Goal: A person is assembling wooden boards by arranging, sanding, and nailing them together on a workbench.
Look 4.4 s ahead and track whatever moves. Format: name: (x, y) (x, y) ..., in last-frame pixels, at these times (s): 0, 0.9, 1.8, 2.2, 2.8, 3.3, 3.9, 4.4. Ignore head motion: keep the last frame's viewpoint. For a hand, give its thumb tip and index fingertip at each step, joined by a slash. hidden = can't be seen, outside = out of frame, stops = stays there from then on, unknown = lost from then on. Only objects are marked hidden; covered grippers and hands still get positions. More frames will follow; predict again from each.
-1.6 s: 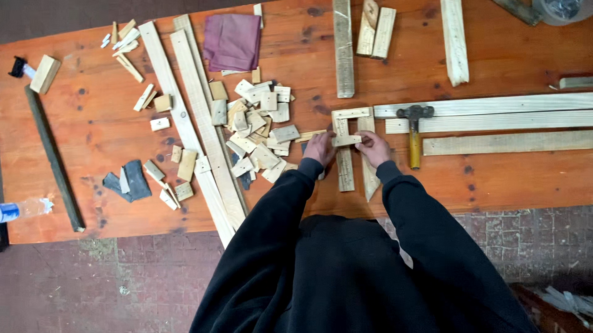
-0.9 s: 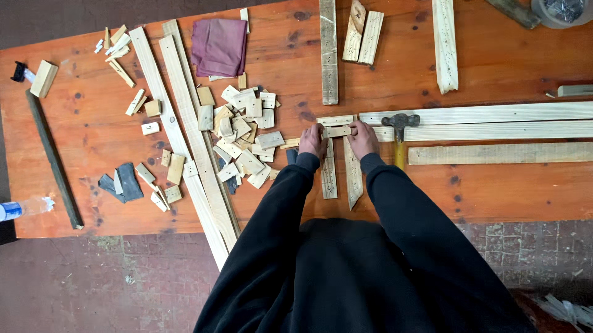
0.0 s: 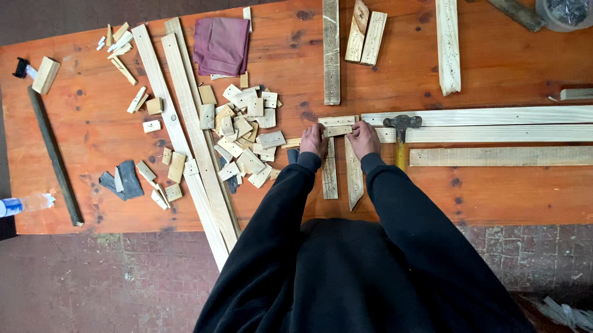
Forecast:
right hand: (348, 137)/(354, 130) (363, 149)/(366, 141) (347, 152)/(352, 133) stops

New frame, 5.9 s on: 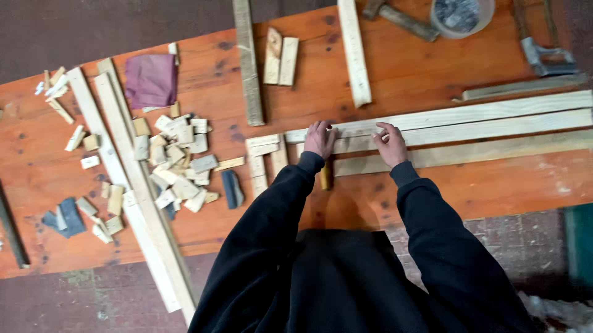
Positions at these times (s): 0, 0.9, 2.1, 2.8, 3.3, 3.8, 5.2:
short wooden slat: (264, 149) (264, 149) (264, 149) (264, 149) (264, 149) (239, 172) (236, 172)
yellow-handled hammer: (325, 170) (325, 170) (325, 170) (325, 170) (300, 164) (299, 165) (243, 176)
small metal nail: hidden hidden hidden (350, 131) (242, 174) (226, 174) hidden
left hand: (334, 129)/(334, 123) (441, 55)/(440, 49) (430, 72)/(431, 65) (351, 132)/(347, 131) (244, 175)/(240, 173) (228, 176)/(225, 175) (231, 174)/(229, 173)
right hand: (375, 134)/(377, 124) (470, 39)/(471, 34) (444, 62)/(446, 62) (357, 129)/(359, 131) (285, 176)/(299, 170) (288, 180)/(299, 176) (231, 189)/(241, 192)

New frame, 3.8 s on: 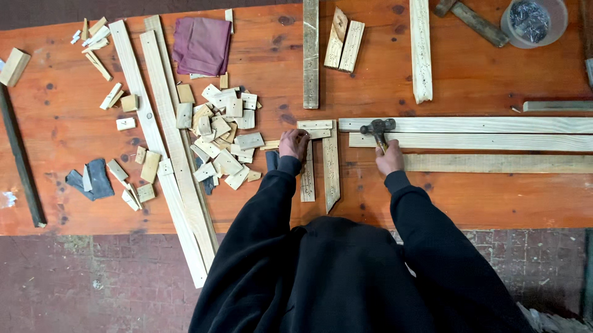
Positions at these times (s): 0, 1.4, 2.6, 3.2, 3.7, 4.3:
yellow-handled hammer: (381, 138) (327, 138) (324, 137) stops
left hand: (309, 136)/(306, 134) (309, 135)/(308, 134) (309, 135)/(308, 133) (310, 138)/(307, 128) (310, 137)/(304, 128) (314, 164)/(305, 162)
right hand: (376, 149)/(387, 147) (325, 147)/(332, 152) (317, 145)/(329, 151) (319, 143)/(329, 147) stops

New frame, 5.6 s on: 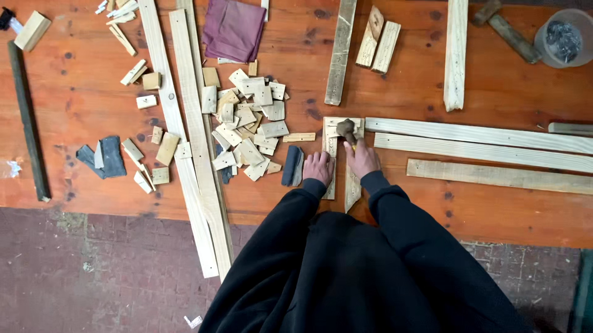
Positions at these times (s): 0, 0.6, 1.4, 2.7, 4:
yellow-handled hammer: (349, 135) (370, 131) (365, 135) (346, 134) (399, 138)
left hand: (334, 160)/(326, 161) (333, 138)/(325, 128) (333, 137)/(331, 131) (332, 135)/(328, 128) (335, 131)/(334, 130)
right hand: (345, 142)/(355, 149) (366, 139)/(375, 145) (360, 143)/(371, 146) (343, 142)/(354, 149) (395, 150)/(406, 147)

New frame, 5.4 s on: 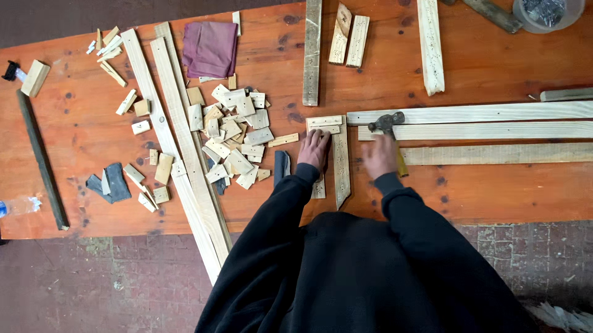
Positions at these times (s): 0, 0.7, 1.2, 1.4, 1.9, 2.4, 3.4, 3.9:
short board with a pointed end: (341, 163) (345, 163) (343, 163) (344, 162) (342, 162) (342, 163) (350, 152) (350, 152)
left hand: (324, 150)/(328, 136) (326, 147)/(328, 130) (327, 147)/(329, 131) (327, 145)/(329, 132) (330, 137)/(329, 131) (328, 135)/(330, 124) (447, 104)/(448, 105) (537, 69)/(537, 70)
right hand: (367, 144)/(377, 136) (338, 160)/(348, 134) (334, 153)/(343, 121) (332, 153)/(342, 120) (332, 153)/(346, 120) (331, 153)/(346, 123) (472, 109)/(475, 108) (559, 67)/(563, 69)

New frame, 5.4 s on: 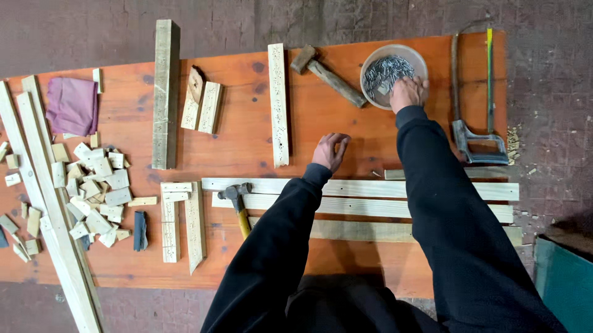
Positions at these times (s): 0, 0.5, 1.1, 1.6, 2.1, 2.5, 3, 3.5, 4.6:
yellow-handled hammer: (239, 205) (239, 205) (239, 205) (239, 205) (239, 205) (239, 205) (239, 205) (239, 205) (203, 237)
small metal nail: hidden hidden (318, 179) (243, 221) (196, 233) (189, 231) (192, 227) (190, 227) (196, 224)
left hand: (346, 139)/(348, 139) (346, 142)/(349, 139) (314, 182)/(316, 175) (239, 223)/(242, 219) (196, 234)/(196, 231) (187, 234)/(186, 231) (186, 229)/(185, 228) (190, 224)/(187, 223) (194, 223)/(189, 223)
right hand: (394, 91)/(397, 94) (390, 99)/(392, 99) (323, 178)/(325, 176) (247, 222)/(249, 218) (196, 234)/(198, 231) (194, 229)/(198, 225) (196, 225)/(199, 223) (189, 229)/(191, 227) (181, 256)/(198, 253)

